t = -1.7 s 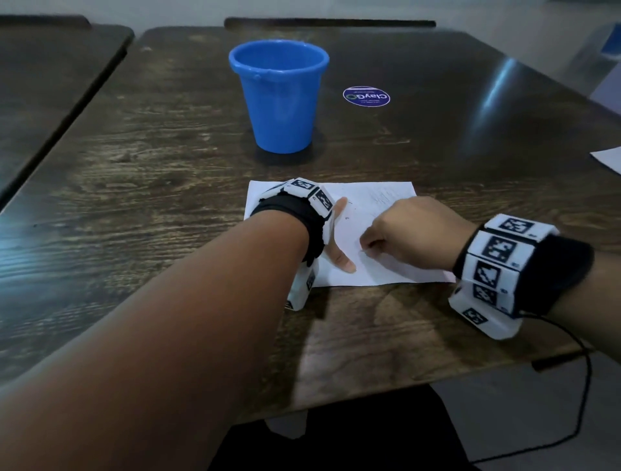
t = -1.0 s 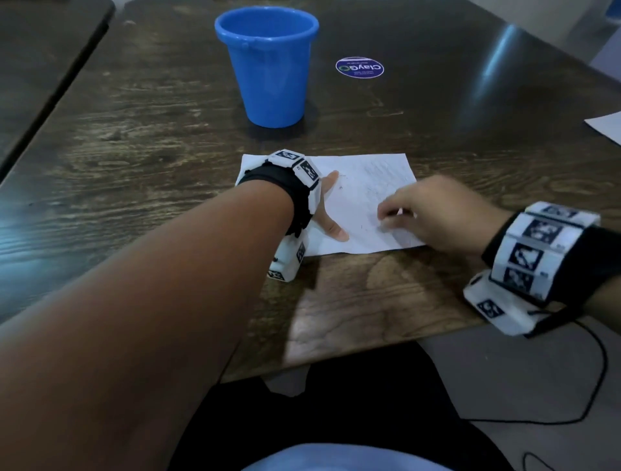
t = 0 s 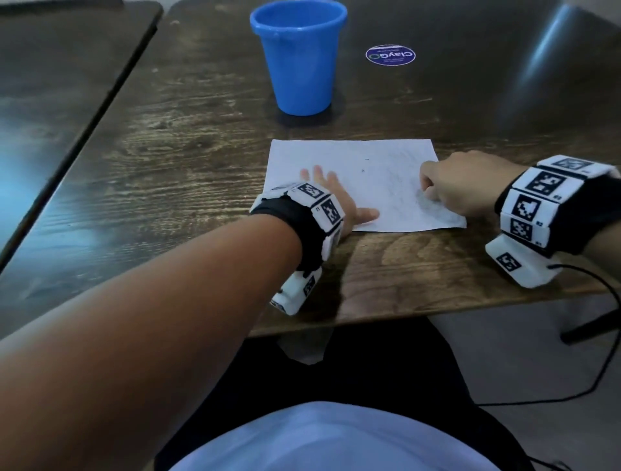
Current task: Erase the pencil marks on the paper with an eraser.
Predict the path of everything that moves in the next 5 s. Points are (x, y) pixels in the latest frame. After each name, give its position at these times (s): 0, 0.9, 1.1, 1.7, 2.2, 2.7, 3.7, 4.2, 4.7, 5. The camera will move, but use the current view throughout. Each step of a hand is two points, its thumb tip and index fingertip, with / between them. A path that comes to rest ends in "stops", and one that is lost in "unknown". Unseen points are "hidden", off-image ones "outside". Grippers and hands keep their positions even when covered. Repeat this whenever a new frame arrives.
left hand: (370, 216)/(335, 179) (317, 212)/(309, 204) (384, 191)/(389, 167) (386, 172)/(388, 143) (334, 173)/(296, 159) (362, 164)/(334, 150) (371, 224)/(377, 202) (349, 236)/(340, 229) (347, 217)/(347, 196) (372, 205)/(401, 165)
right hand: (436, 185)/(433, 192) (432, 187)/(427, 190) (419, 194)/(426, 190) (422, 190)/(426, 187) (431, 189)/(427, 189) (429, 189)/(428, 190) (429, 185)/(435, 195) (432, 183)/(435, 193) (433, 183)/(435, 191) (426, 184)/(431, 191)

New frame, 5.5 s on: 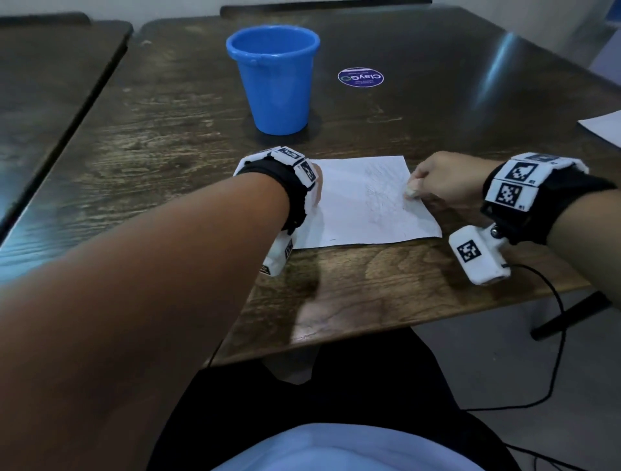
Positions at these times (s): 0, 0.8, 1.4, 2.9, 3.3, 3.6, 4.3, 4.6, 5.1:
small white eraser: (410, 193) (383, 201) (376, 208) (366, 186) (365, 208) (358, 195) (362, 212) (362, 168) (365, 186)
left hand: (307, 212)/(292, 203) (365, 233)/(361, 170) (367, 236)/(360, 169) (369, 235)/(354, 168) (369, 238)/(353, 172) (372, 237)/(356, 173) (367, 237)/(349, 172) (371, 235)/(348, 169) (375, 234)/(349, 168)
right hand: (406, 190)/(410, 199) (384, 203)/(378, 203) (378, 211)/(371, 209) (364, 185)/(361, 185) (363, 208)/(358, 209) (360, 194)/(354, 195) (364, 213)/(359, 216) (368, 168)/(366, 172) (365, 185)/(365, 188)

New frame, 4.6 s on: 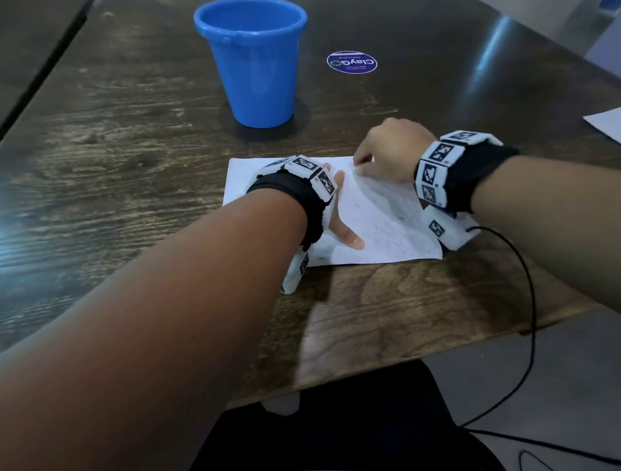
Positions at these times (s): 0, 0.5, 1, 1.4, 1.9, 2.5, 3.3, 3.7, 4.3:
small white eraser: (356, 169) (359, 190) (357, 184) (354, 159) (364, 173) (360, 173) (371, 200) (367, 179) (377, 196)
right hand: (362, 169)/(360, 174) (359, 190)/(360, 192) (359, 181)/(355, 186) (360, 155)/(361, 166) (364, 175)/(365, 177) (364, 171)/(362, 178) (372, 202)/(371, 205) (371, 179)/(371, 185) (380, 195)/(373, 198)

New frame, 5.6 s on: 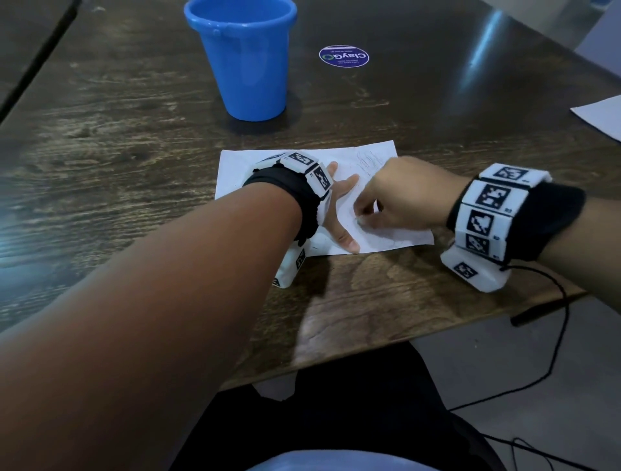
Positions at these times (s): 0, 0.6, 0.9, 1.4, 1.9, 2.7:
small white eraser: (360, 218) (349, 221) (359, 209) (373, 185) (366, 187) (361, 154)
left hand: (349, 261)/(356, 173) (348, 262)/(358, 184) (351, 250)/(356, 175) (355, 252)/(352, 172) (368, 262)/(340, 176) unknown
right hand: (360, 219)/(359, 220) (351, 219)/(344, 220) (359, 209)/(357, 209) (373, 183)/(370, 185) (368, 187)/(364, 191) (364, 154)/(361, 161)

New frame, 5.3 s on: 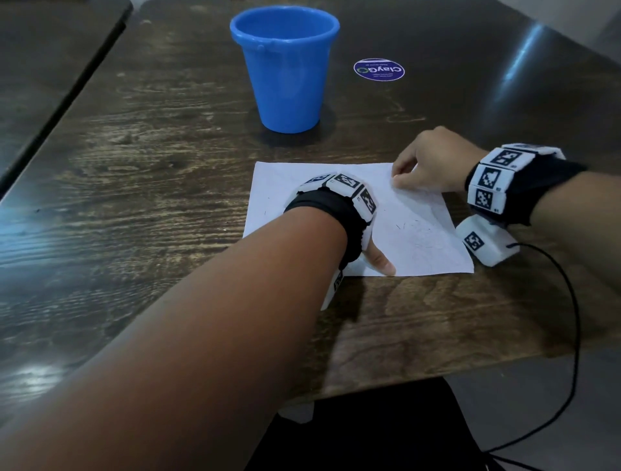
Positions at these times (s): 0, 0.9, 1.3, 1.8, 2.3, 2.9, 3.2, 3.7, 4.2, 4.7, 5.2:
small white eraser: (394, 179) (398, 204) (388, 175) (386, 189) (388, 191) (394, 205) (404, 236) (397, 204) (412, 225) (415, 217) (419, 202)
left hand: (393, 277)/(357, 198) (391, 278)/(368, 196) (391, 275)/(374, 183) (395, 279)/(372, 185) (395, 277)/(373, 181) (396, 274)/(375, 179) (397, 279)/(373, 185) (391, 275)/(373, 183) (401, 284)/(390, 187) (392, 254)/(393, 193) (395, 265)/(393, 193)
right hand: (396, 181)/(394, 185) (399, 207)/(400, 208) (393, 175)/(391, 181) (390, 188)/(390, 194) (391, 192)/(388, 195) (395, 205)/(392, 208) (406, 235)/(400, 236) (400, 203)/(396, 207) (412, 225)/(410, 227) (413, 217)/(410, 220) (418, 200)/(414, 202)

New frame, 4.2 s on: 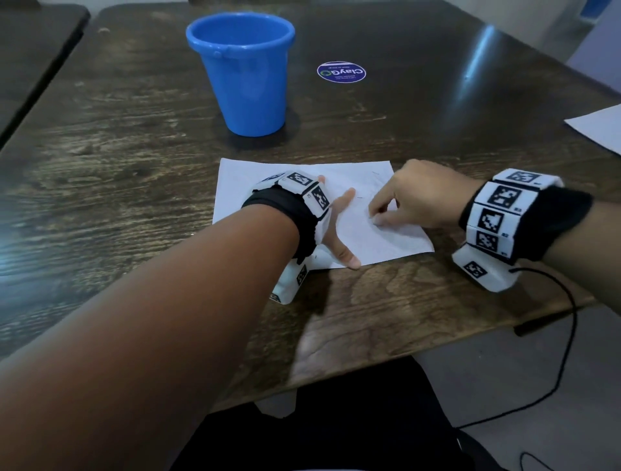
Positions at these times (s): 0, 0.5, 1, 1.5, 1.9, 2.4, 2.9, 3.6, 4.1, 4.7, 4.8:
small white eraser: (375, 218) (377, 210) (380, 196) (371, 212) (364, 249) (363, 251) (364, 233) (357, 255) (358, 259) (353, 258) (354, 251)
left hand: (366, 274)/(353, 184) (358, 247)/(357, 189) (361, 258)/(357, 189) (360, 257)/(358, 188) (354, 261)/(357, 189) (351, 268)/(358, 196) (352, 274)/(359, 195) (356, 277)/(361, 191) (345, 263)/(359, 194) stops
right hand: (374, 218)/(372, 220) (374, 210)/(373, 214) (379, 195)/(376, 196) (370, 212)/(366, 213) (366, 249)/(363, 252) (363, 249)/(365, 251) (364, 234)/(369, 234) (356, 255)/(357, 259) (359, 258)/(359, 260) (354, 259)/(348, 261) (357, 250)/(355, 251)

